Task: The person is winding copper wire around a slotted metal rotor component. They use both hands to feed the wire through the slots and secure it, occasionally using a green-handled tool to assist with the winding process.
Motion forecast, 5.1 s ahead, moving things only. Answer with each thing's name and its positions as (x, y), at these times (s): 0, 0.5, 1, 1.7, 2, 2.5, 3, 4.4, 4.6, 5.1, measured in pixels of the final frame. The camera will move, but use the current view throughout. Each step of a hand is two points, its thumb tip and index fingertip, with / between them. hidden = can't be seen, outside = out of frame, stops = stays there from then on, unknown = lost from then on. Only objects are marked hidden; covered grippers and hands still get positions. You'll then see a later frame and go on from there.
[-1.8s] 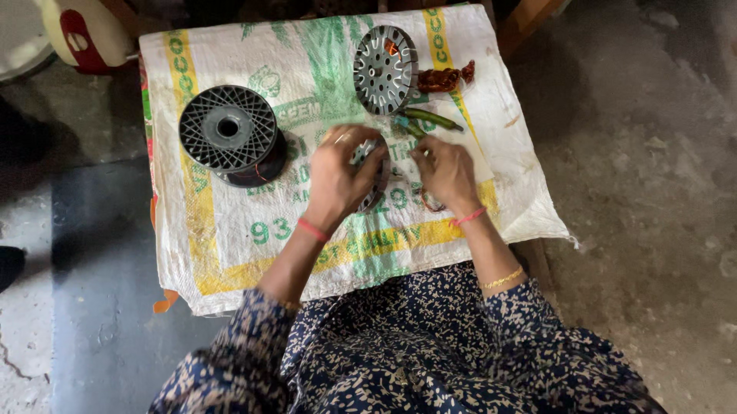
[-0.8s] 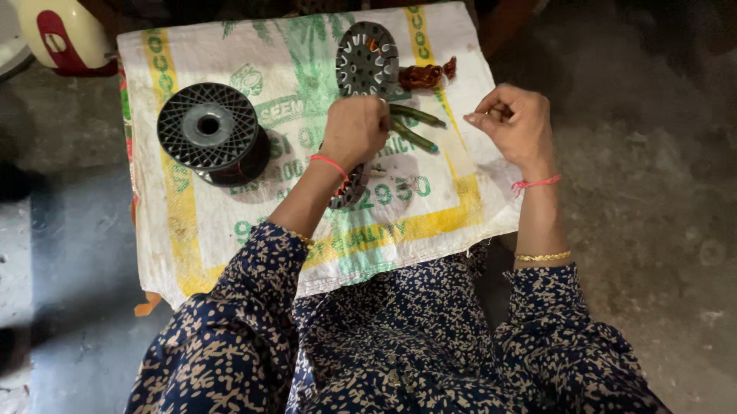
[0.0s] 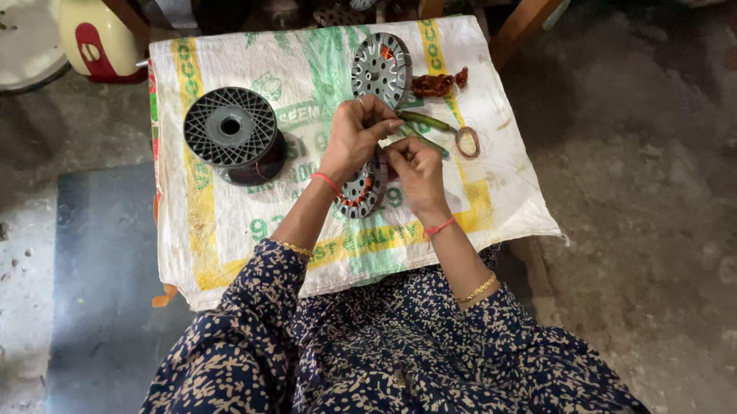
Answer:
left hand: (397, 124)/(391, 122) (384, 131)/(379, 131) (359, 146)/(354, 148) (370, 182)/(365, 178) (366, 181)/(363, 178) (357, 171)/(357, 165) (410, 173)/(400, 161) (388, 129)/(387, 127) (367, 130)/(368, 134) (363, 167)/(361, 171)
right hand: (389, 151)/(387, 154) (393, 153)/(395, 157) (389, 166)/(389, 164) (412, 154)/(404, 172) (415, 154)/(405, 170) (417, 158)/(414, 170) (435, 130)/(426, 148) (387, 155)/(389, 150) stops

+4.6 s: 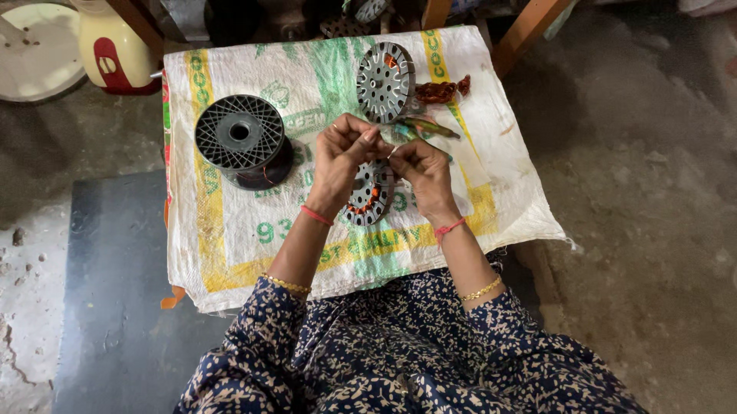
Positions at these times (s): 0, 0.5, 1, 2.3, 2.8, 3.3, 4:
slotted metal rotor with ring of copper windings: (367, 187) (363, 182) (364, 179) (360, 170) (348, 164) (355, 170) (368, 167)
left hand: (372, 132)/(373, 135) (368, 168)/(366, 171) (374, 186)/(373, 181) (363, 174)/(345, 149) (326, 167)/(337, 148) (336, 159)/(334, 139) (372, 165)/(355, 140)
right hand: (391, 161)/(394, 157) (392, 157)/(390, 153) (407, 156)/(403, 166) (437, 163)/(439, 148) (356, 157)/(352, 127) (365, 149)/(350, 131) (388, 161)/(378, 132)

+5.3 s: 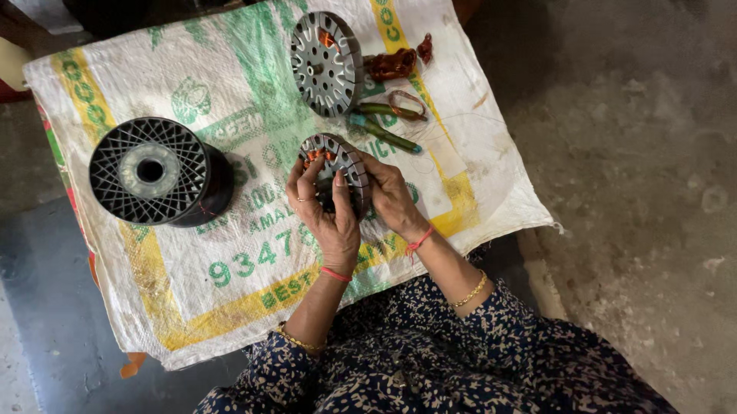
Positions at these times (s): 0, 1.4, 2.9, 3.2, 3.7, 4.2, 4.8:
slotted metal rotor with ring of copper windings: (334, 177) (340, 197) (356, 173) stops
small coil of copper wire: (407, 105) (407, 105) (407, 105) (407, 105) (407, 105) (484, 151) (495, 172)
left hand: (337, 176)/(321, 159) (330, 178)/(313, 158) (424, 193)/(413, 167) (427, 209)/(424, 206) (422, 205)/(424, 205) (379, 214)/(382, 212) (499, 230)/(494, 139)
right hand: (359, 172)/(345, 148) (374, 168)/(358, 151) (469, 164)/(470, 147) (460, 184)/(453, 162) (505, 141)/(505, 146) (693, 113)/(676, 126) (667, 141)/(631, 149)

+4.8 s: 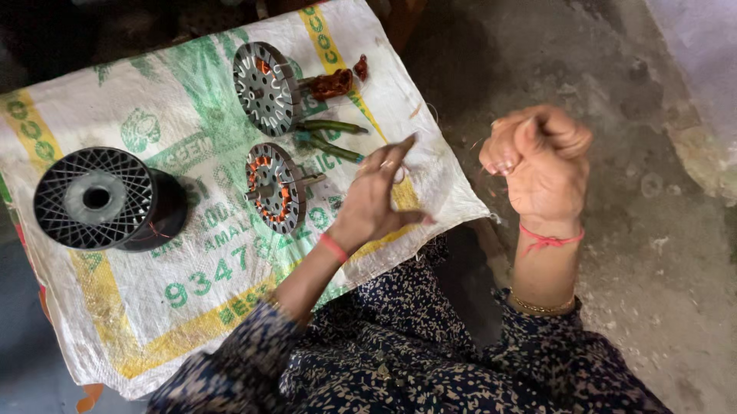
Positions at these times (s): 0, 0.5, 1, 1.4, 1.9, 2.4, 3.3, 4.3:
small coil of copper wire: (395, 171) (421, 166) (403, 182) (467, 155) (530, 114) (473, 90) (364, 134) (364, 134)
left hand: (427, 225)/(409, 141) (409, 184)/(397, 160) (401, 177)/(396, 164) (359, 171)/(369, 182) (307, 280)/(312, 288) (255, 315)/(281, 309) (297, 283)/(307, 275) (208, 200)/(224, 205)
right hand: (532, 129)/(508, 139) (418, 169)/(435, 144) (410, 165)/(411, 156) (477, 126)/(483, 126) (528, 71)/(547, 69) (463, 86)/(476, 70) (413, 150)/(418, 154) (394, 135)/(398, 142)

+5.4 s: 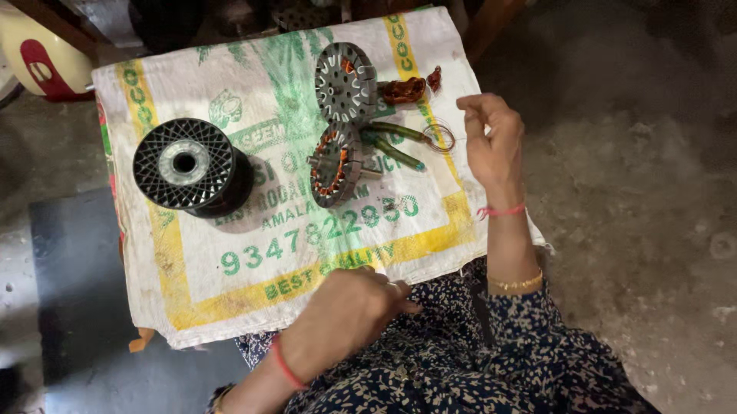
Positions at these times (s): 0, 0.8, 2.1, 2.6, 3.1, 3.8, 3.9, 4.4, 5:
slotted metal rotor with ring of copper windings: (336, 164) (324, 172) (321, 191) (311, 221) (325, 209) (298, 203) (287, 203) (290, 217) (305, 202)
small coil of copper wire: (439, 138) (439, 138) (439, 138) (435, 150) (425, 149) stops
left hand: (410, 311)/(392, 308) (414, 314)/(401, 268) (331, 195)/(319, 142) (344, 237)/(317, 185) (370, 232)/(326, 175) (331, 240)/(243, 157) (320, 243)/(233, 160) (317, 230)/(263, 174) (344, 204)/(336, 168)
right hand: (471, 112)/(462, 103) (355, 167)/(349, 153) (341, 199)/(348, 165) (436, 154)/(443, 140) (471, 143)/(488, 126) (355, 197)/(358, 200) (345, 197)/(349, 200) (333, 178)/(345, 182) (362, 159)/(377, 173)

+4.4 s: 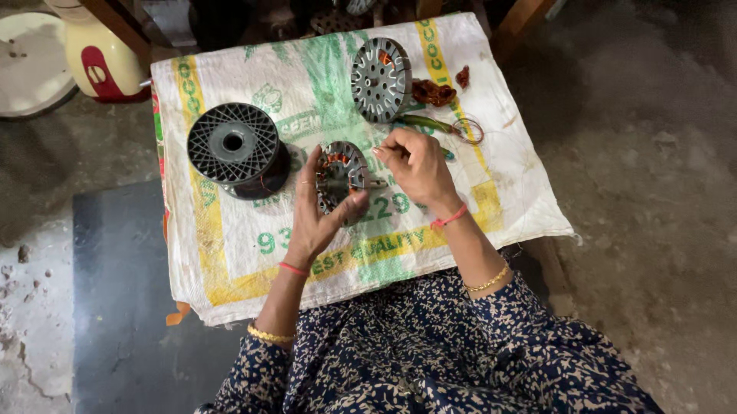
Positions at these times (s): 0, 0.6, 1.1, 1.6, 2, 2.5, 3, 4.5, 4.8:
slotted metal rotor with ring of copper windings: (342, 182) (355, 170) (354, 190) (354, 190) (351, 190) (346, 186) stops
left hand: (364, 197)/(318, 145) (389, 176)/(383, 143) (386, 159)/(375, 164) (365, 151)/(364, 159) (352, 149)/(359, 154) (328, 157)/(338, 163) (333, 158)/(338, 164) (351, 199)/(349, 195) (348, 202)/(346, 198)
right hand: (380, 152)/(391, 156) (408, 134)/(420, 148) (406, 178)/(405, 192) (370, 174)/(368, 167) (371, 169)/(373, 168) (370, 170)/(371, 170) (373, 169)/(374, 170) (370, 186)/(367, 184) (371, 182)/(369, 179)

